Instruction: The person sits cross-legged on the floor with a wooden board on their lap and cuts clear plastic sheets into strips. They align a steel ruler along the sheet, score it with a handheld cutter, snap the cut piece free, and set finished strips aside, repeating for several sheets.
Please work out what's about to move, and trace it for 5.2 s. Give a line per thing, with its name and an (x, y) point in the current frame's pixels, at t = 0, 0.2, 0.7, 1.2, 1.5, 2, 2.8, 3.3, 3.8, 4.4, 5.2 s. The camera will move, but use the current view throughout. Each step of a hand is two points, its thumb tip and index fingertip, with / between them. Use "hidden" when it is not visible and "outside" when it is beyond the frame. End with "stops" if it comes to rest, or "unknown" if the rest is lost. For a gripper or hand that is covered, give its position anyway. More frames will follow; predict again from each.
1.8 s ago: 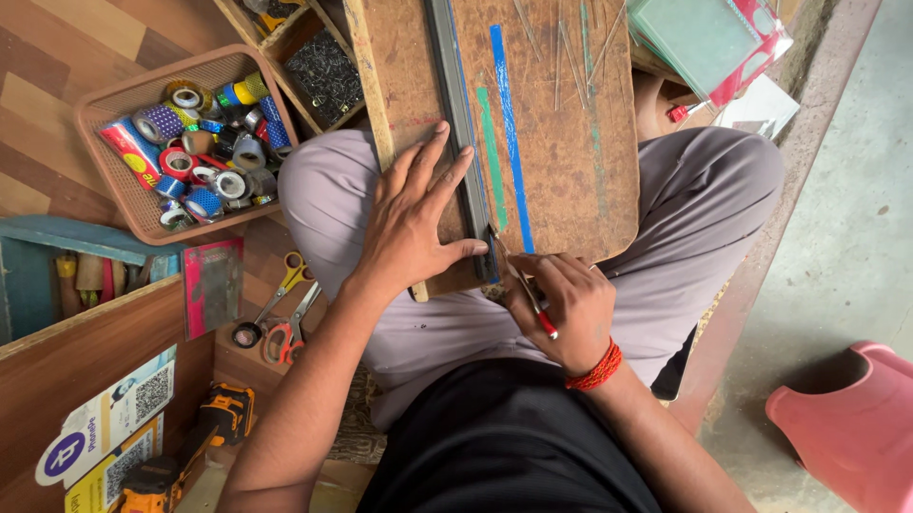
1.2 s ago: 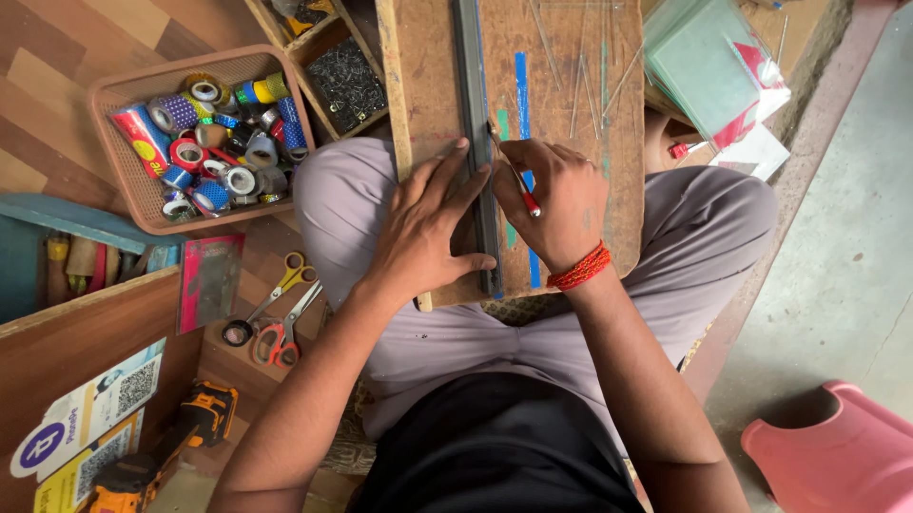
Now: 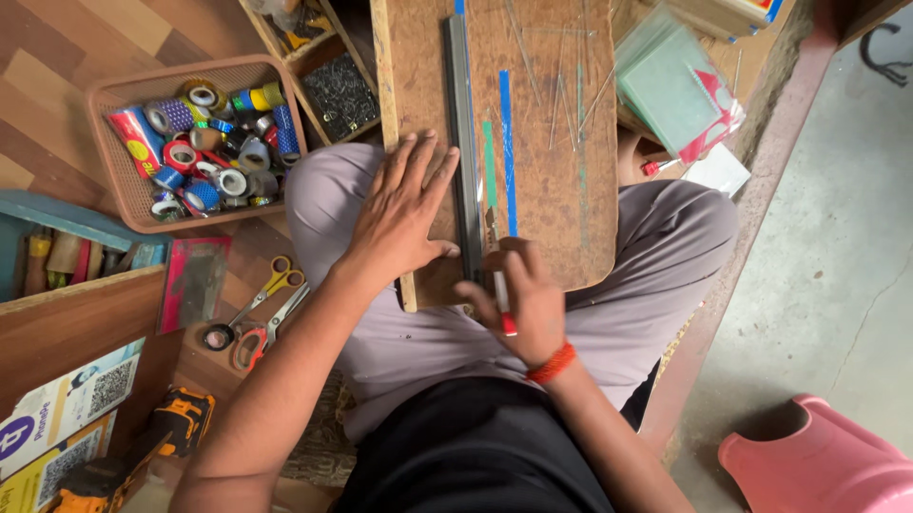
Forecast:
long grey steel ruler: (464, 151) (462, 142) (504, 125) (488, 131) (488, 131) (488, 131) (488, 131) (488, 131) (518, 118) (537, 110) (537, 110)
handheld cutter with red tip: (499, 275) (537, 252) (524, 267) (499, 253) (499, 251) (515, 243) (498, 188) (526, 198) (554, 223) (545, 222) (545, 211)
clear rectangular sheet: (435, 204) (432, 205) (438, 200) (426, 214) (426, 211) (427, 223) (429, 235) (408, 217) (461, 209) (456, 207) (472, 197)
left hand: (453, 253)/(453, 146) (449, 258)/(454, 135) (448, 204)/(444, 167) (421, 206)/(416, 172) (422, 203)/(417, 172) (425, 207)/(422, 183) (442, 233)/(441, 209) (362, 188)/(364, 175) (411, 205)/(403, 188) (387, 220)/(377, 203) (491, 206)/(494, 155)
right hand: (470, 283)/(487, 262) (513, 255)/(527, 237) (508, 268)/(508, 257) (474, 269)/(490, 265) (472, 271)/(491, 271) (479, 267)/(496, 252) (460, 222)/(485, 215) (495, 216)/(519, 199) (537, 235)/(549, 223) (524, 236)/(530, 229) (539, 231)/(532, 214)

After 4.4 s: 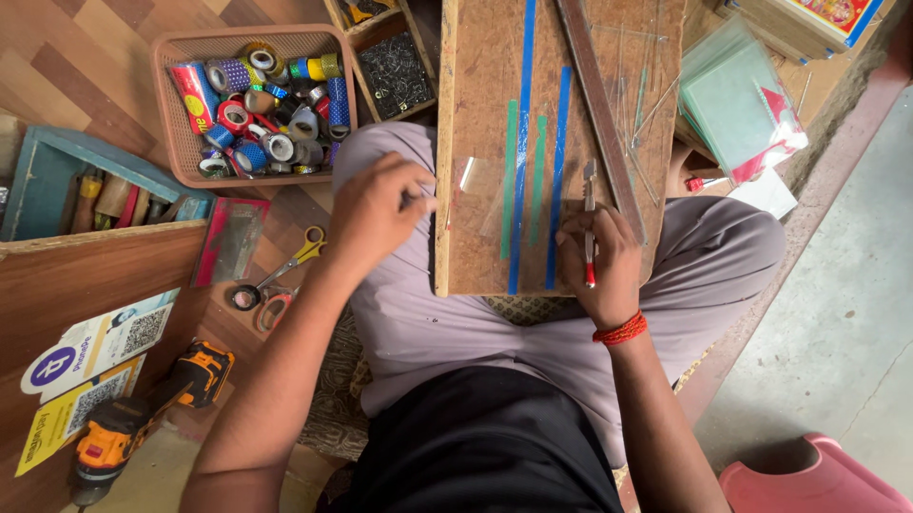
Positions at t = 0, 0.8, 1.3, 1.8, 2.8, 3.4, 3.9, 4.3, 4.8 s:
long grey steel ruler: (596, 114) (596, 114) (595, 127) (605, 131) (611, 122) (611, 122) (611, 122) (611, 122) (584, 121)
handheld cutter with red tip: (589, 225) (591, 214) (635, 238) (653, 249) (594, 263) (599, 236) (597, 227) (594, 227) (622, 235)
clear rectangular sheet: (502, 200) (520, 192) (541, 186) (540, 186) (523, 217) (492, 185) (534, 195) (528, 190) (533, 183)
left hand: (433, 204)/(426, 186) (537, 203)/(549, 152) (567, 202)/(574, 140) (568, 230)/(580, 149) (538, 268)/(548, 210) (439, 182)/(434, 158) (431, 171)/(428, 159) (555, 189)/(566, 147) (565, 195)/(570, 137)
right hand: (566, 236)/(573, 230) (582, 233)/(578, 215) (596, 247)/(613, 238) (625, 251)/(634, 238) (565, 269)/(585, 262) (573, 252)/(583, 240) (581, 241)/(585, 233) (579, 246)/(580, 232) (591, 246)/(603, 238)

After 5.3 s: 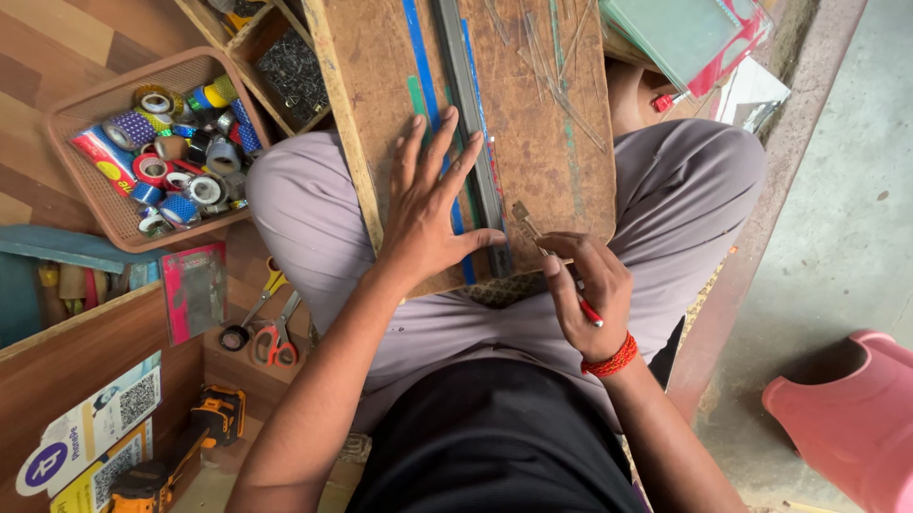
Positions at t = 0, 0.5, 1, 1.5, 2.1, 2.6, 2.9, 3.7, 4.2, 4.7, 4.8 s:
long grey steel ruler: (474, 135) (476, 132) (473, 131) (474, 133) (507, 111) (497, 99) stops
handheld cutter with red tip: (558, 266) (532, 250) (513, 185) (522, 247) (599, 249) (558, 315) (559, 303) (650, 192) (598, 144) (598, 109) (605, 90)
clear rectangular sheet: (449, 192) (450, 189) (449, 188) (450, 188) (454, 225) (467, 244) (466, 238) (458, 224) outside outside outside
left hand: (508, 243)/(479, 135) (510, 239)/(481, 132) (509, 240)/(475, 132) (506, 242)/(476, 136) (502, 300)/(497, 200) (506, 286)/(510, 263) (509, 274)/(506, 261) (490, 245)/(500, 231) outside outside outside
right hand: (550, 257)/(548, 242) (521, 246)/(525, 231) (497, 188)/(501, 166) (501, 247)/(503, 234) (570, 240)/(590, 227) (534, 307)/(533, 298) (540, 282)/(538, 279) (615, 164)/(627, 161) (574, 139)/(579, 133) (576, 108)/(585, 102) (577, 85)/(590, 80)

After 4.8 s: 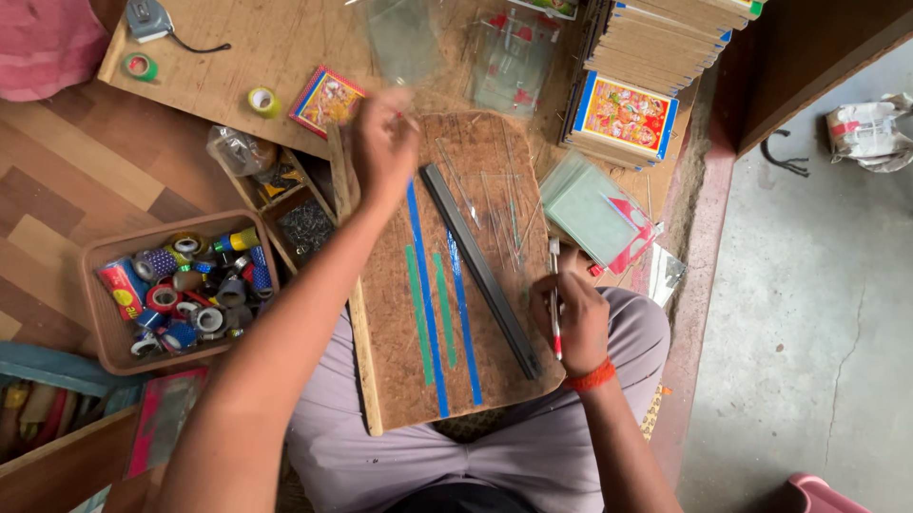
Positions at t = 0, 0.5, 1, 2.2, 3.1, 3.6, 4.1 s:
handheld cutter with red tip: (555, 299) (535, 228) (550, 222) (565, 249) (548, 238) (545, 238) (568, 239)
bunch of thin clear strips: (501, 207) (495, 192) (529, 207) (523, 220) (530, 212) (539, 212) (552, 197)
left hand: (412, 114)/(408, 97) (440, 225)/(458, 202) (463, 185)/(472, 175) (497, 215)/(497, 217) (462, 254)/(471, 248) (491, 242)/(475, 228) (499, 238)/(500, 213)
right hand: (534, 293)/(544, 291) (499, 234)/(529, 215) (529, 222)/(546, 208) (545, 239)/(559, 234) (526, 241)/(547, 229) (527, 236)/(544, 227) (547, 235)/(564, 228)

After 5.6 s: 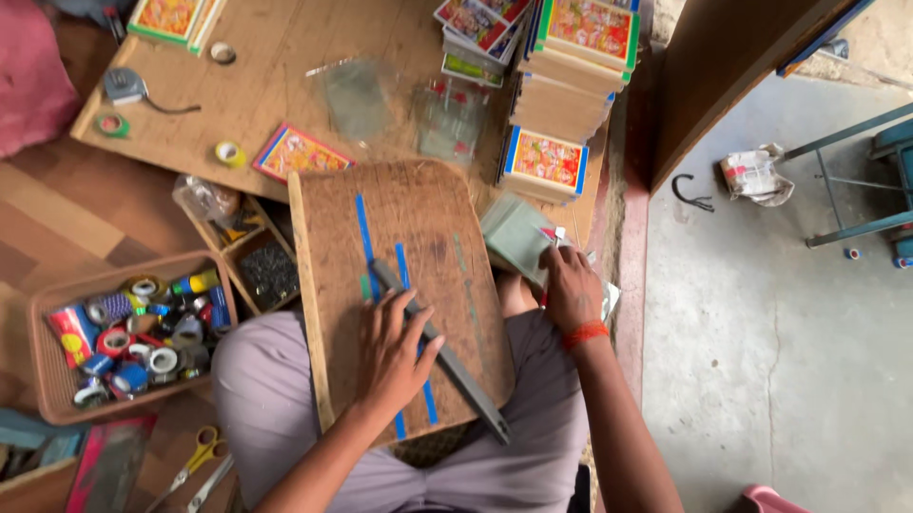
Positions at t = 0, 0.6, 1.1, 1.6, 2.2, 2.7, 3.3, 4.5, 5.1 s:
long grey steel ruler: (441, 351) (484, 339) (492, 346) (492, 346) (492, 346) (492, 346) (492, 346) (450, 284) (453, 287)
handheld cutter with red tip: (551, 266) (594, 287) (517, 397) (563, 440) (642, 351) (619, 286) (493, 300) (499, 348) (534, 343)
clear rectangular sheet: hidden (520, 273) (439, 369) (530, 421) (591, 328) (576, 259) (463, 287) (449, 308) (451, 309)
clear sheet with red markings: (531, 242) (527, 275) (444, 366) (466, 401) (555, 254) (583, 226) stops
wooden board with tape lines: (402, 299) (402, 299) (402, 299) (402, 299) (402, 299) (473, 253) (481, 252) stops
left hand: (438, 339)/(426, 309) (462, 341)/(462, 320) (417, 384)/(409, 377) (437, 424)/(434, 418) (550, 249)/(540, 245) (430, 242)/(423, 215) (435, 299)/(441, 275) (485, 336)/(465, 270) (485, 341)/(464, 273)
right hand: (540, 284)/(545, 259) (565, 279)/(581, 275) (477, 384)/(502, 381) (537, 422)/(559, 426) (626, 335)/(642, 339) (597, 284)/(611, 280) (484, 303)/(484, 291) (482, 361)/(490, 344) (527, 347)/(519, 334)

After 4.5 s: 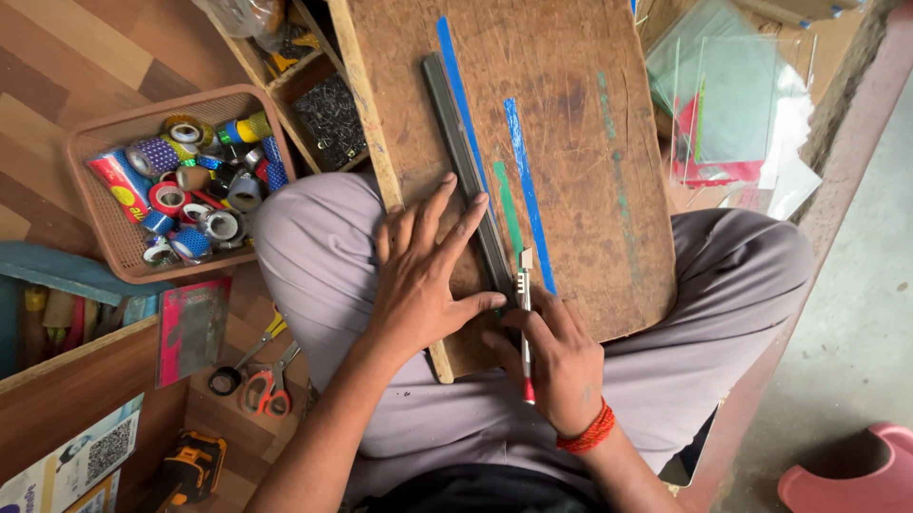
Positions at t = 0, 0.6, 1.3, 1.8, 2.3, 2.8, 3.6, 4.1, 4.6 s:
long grey steel ruler: (474, 192) (475, 200) (480, 200) (481, 193) (478, 197) (484, 196) (583, 158) stops
handheld cutter with red tip: (525, 325) (581, 341) (520, 246) (509, 189) (539, 343) (555, 314) (557, 298) (551, 301) (635, 314)
clear rectangular sheet: (449, 256) (453, 257) (454, 250) (455, 234) (454, 242) (456, 244) (466, 247) (465, 257) (499, 252)
left hand: (505, 302)/(481, 194) (505, 309)/(480, 199) (511, 304)/(479, 197) (508, 304)/(479, 191) (508, 305)/(479, 199) (482, 291)/(461, 161) (470, 259)/(448, 200) (469, 259)/(449, 208) (445, 254)/(434, 219)
right hand: (494, 340)/(511, 317) (568, 347)/(559, 318) (508, 248)/(513, 219) (490, 189)/(491, 165) (520, 335)/(517, 308) (530, 317)/(542, 308) (516, 309)/(541, 307) (525, 319)/(538, 315) (595, 308)/(611, 305)

